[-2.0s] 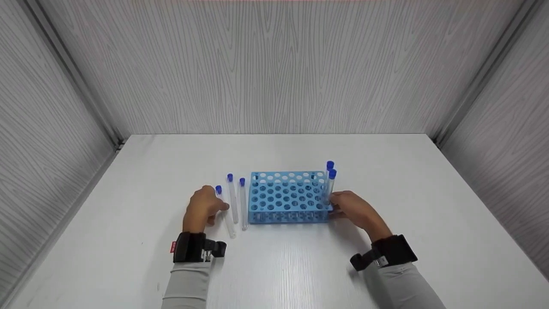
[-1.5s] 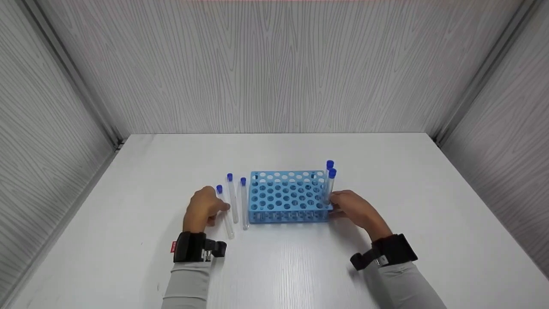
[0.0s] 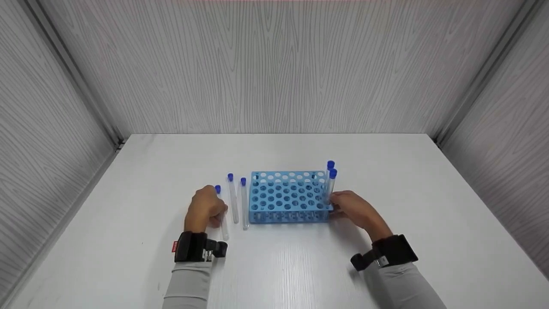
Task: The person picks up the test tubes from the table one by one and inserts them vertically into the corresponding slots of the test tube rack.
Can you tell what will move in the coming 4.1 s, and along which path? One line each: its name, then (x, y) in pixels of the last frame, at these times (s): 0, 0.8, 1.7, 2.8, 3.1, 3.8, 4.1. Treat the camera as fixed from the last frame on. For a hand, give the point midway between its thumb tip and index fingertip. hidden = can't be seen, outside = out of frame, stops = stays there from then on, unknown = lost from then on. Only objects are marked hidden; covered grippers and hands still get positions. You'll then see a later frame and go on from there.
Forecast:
clear test tube with blue cap: (222, 213) (221, 213) (221, 209) (225, 200) (226, 197) (229, 191) (231, 188)
left hand: (216, 200) (216, 199) (218, 195) (223, 189) (225, 187) (228, 182) (230, 179)

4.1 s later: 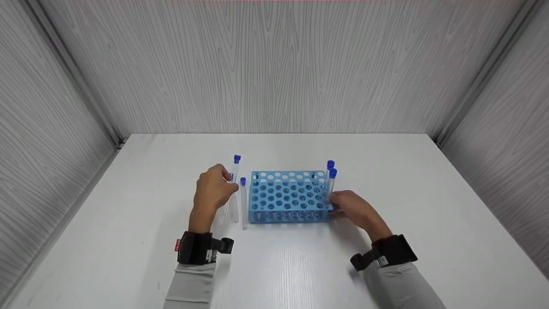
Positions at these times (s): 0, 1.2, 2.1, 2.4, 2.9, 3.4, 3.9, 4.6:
clear test tube with blue cap: (231, 188) (232, 177) (236, 169) (240, 167) (247, 165) (249, 166) (253, 172) (254, 177)
left hand: (230, 179) (228, 168) (232, 160) (235, 158) (243, 156) (245, 158) (248, 165) (250, 171)

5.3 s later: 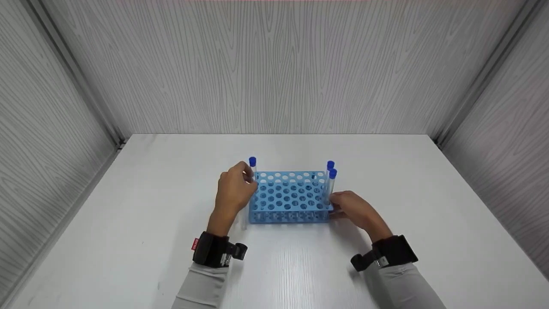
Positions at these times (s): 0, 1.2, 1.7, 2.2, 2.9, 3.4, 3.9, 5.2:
left hand: (251, 175) (251, 176) (251, 178) (246, 177) (238, 182) (236, 184) (235, 183) (234, 193)

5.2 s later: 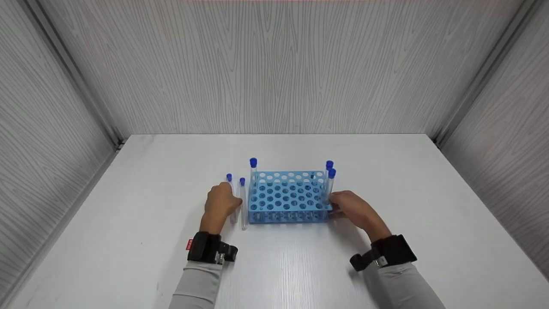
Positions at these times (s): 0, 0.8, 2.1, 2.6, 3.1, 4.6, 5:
clear test tube with blue cap: (232, 197) (233, 197) (232, 198) (232, 199) (233, 197) (238, 182) (240, 179)
left hand: (233, 193) (231, 196) (230, 197) (230, 197) (231, 195) (235, 183) (237, 180)

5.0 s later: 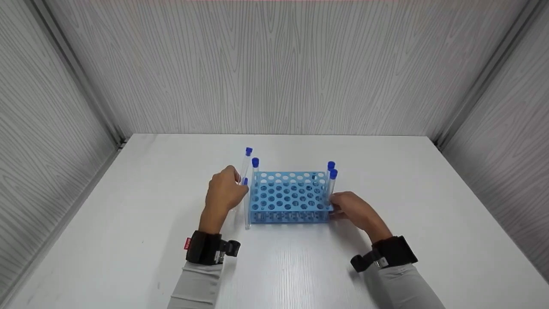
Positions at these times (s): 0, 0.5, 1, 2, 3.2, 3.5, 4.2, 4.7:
clear test tube with blue cap: (242, 179) (245, 174) (246, 170) (251, 166) (258, 175) (260, 176) (261, 179) (262, 180)
left hand: (239, 180) (242, 177) (242, 173) (247, 167) (256, 176) (257, 176) (258, 178) (258, 181)

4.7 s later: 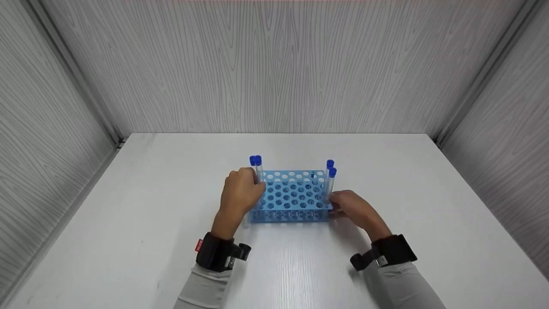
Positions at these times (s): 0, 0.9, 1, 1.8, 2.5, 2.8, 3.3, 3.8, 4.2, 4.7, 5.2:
left hand: (257, 180) (259, 185) (258, 186) (258, 187) (258, 187) (257, 188) (255, 188) (248, 185) (241, 182) stops

